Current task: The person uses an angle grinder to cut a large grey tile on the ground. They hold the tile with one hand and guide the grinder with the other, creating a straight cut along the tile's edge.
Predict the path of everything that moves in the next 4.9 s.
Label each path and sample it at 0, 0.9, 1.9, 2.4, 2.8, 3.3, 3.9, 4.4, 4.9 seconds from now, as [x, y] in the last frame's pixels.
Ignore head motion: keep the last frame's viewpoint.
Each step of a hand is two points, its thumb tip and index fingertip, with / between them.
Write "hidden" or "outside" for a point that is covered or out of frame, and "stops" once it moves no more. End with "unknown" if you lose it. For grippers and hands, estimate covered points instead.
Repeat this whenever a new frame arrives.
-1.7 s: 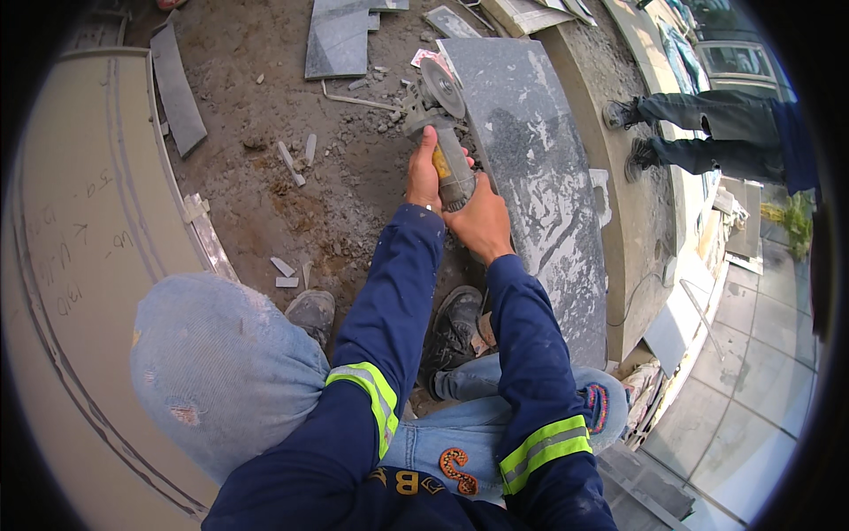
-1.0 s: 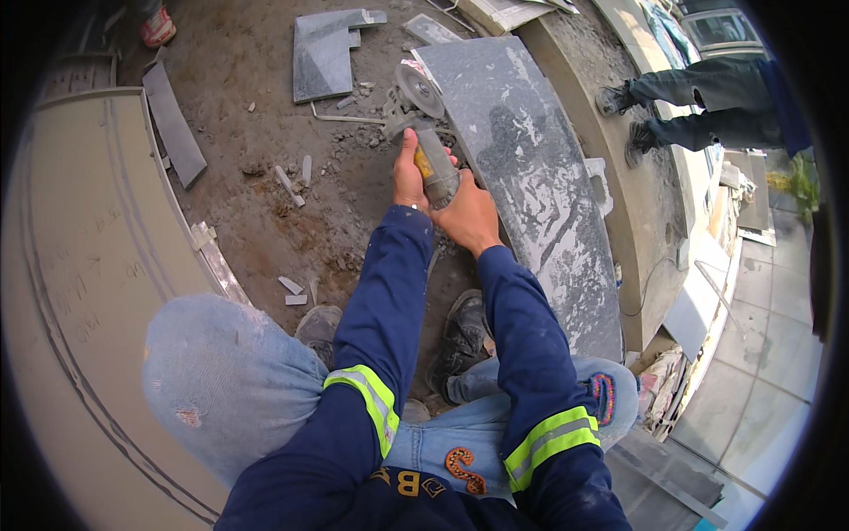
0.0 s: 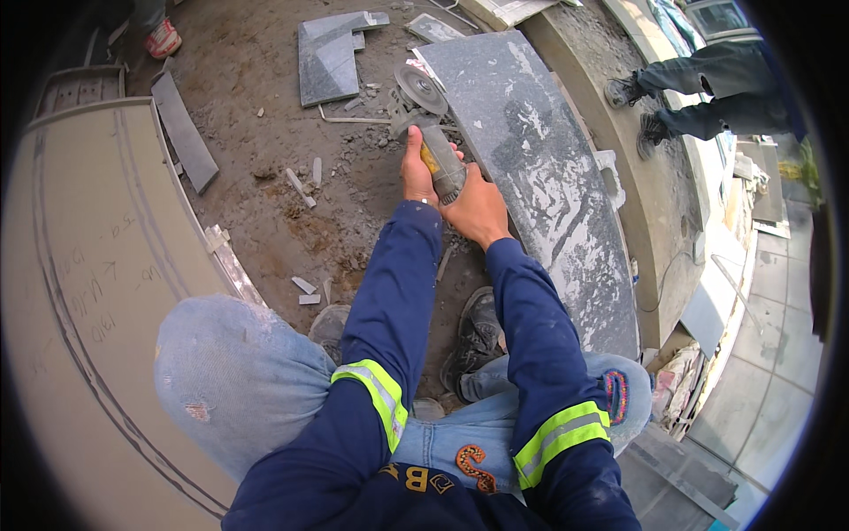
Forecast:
left hand: [406, 126]/[442, 137] [408, 130]/[444, 141] [404, 123]/[440, 132] [407, 125]/[441, 133] [406, 128]/[445, 137] [407, 126]/[442, 137] [404, 116]/[439, 129] [403, 109]/[437, 124] [407, 116]/[439, 129]

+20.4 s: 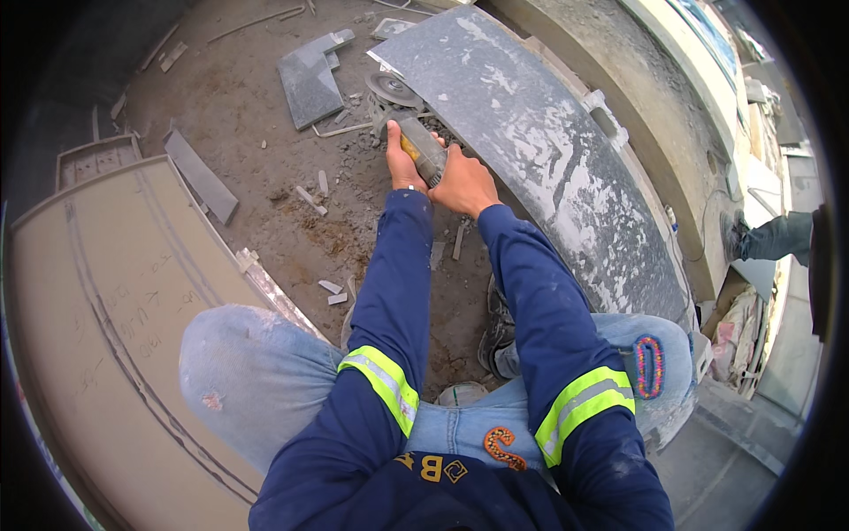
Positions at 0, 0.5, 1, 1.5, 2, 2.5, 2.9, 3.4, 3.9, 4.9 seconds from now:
left hand: [384, 121]/[421, 127] [387, 131]/[425, 137] [390, 136]/[430, 142] [388, 135]/[426, 141] [385, 130]/[423, 137] [385, 123]/[422, 128] [385, 119]/[421, 124] [390, 125]/[426, 131] stops
right hand: [433, 192]/[452, 161] [439, 202]/[456, 169] [442, 208]/[459, 176] [441, 207]/[457, 176] [436, 201]/[454, 168] [432, 190]/[454, 159] [430, 186]/[453, 154] [435, 196]/[460, 162] stops

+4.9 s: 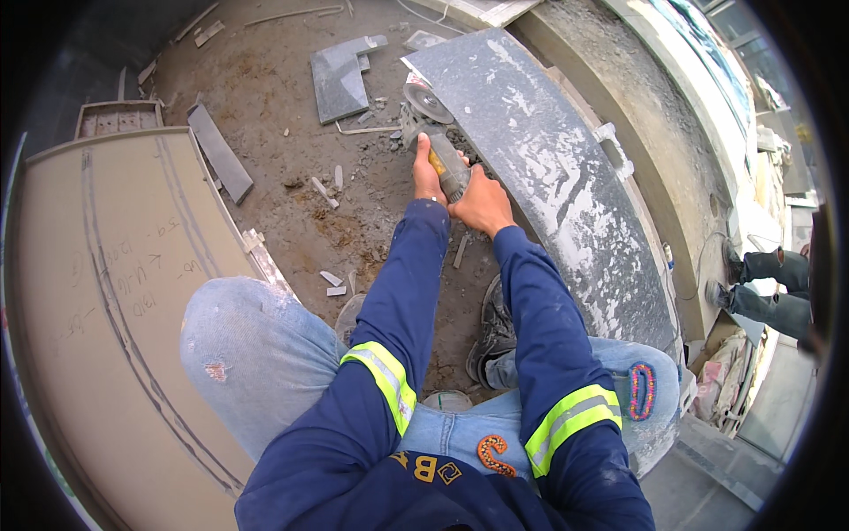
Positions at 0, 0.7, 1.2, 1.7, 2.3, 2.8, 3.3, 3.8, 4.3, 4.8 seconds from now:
grey and yellow angle grinder: [436, 137] [433, 131] [436, 140] [439, 145] [438, 141] [434, 136] [424, 153] [451, 159] stops
left hand: [416, 134]/[449, 145] [414, 127]/[447, 139] [416, 136]/[449, 147] [417, 140]/[451, 152] [417, 137]/[450, 149] [414, 131]/[446, 143] [406, 151]/[440, 158] [434, 156]/[462, 160] [431, 158]/[461, 165] [422, 161]/[460, 168]
right hand: [449, 208]/[476, 178] [446, 200]/[474, 170] [451, 210]/[478, 179] [453, 214]/[479, 185] [452, 212]/[477, 183] [448, 203]/[474, 176] [451, 221]/[472, 186] [472, 237]/[494, 195] [459, 234]/[488, 196] [464, 235]/[484, 195]

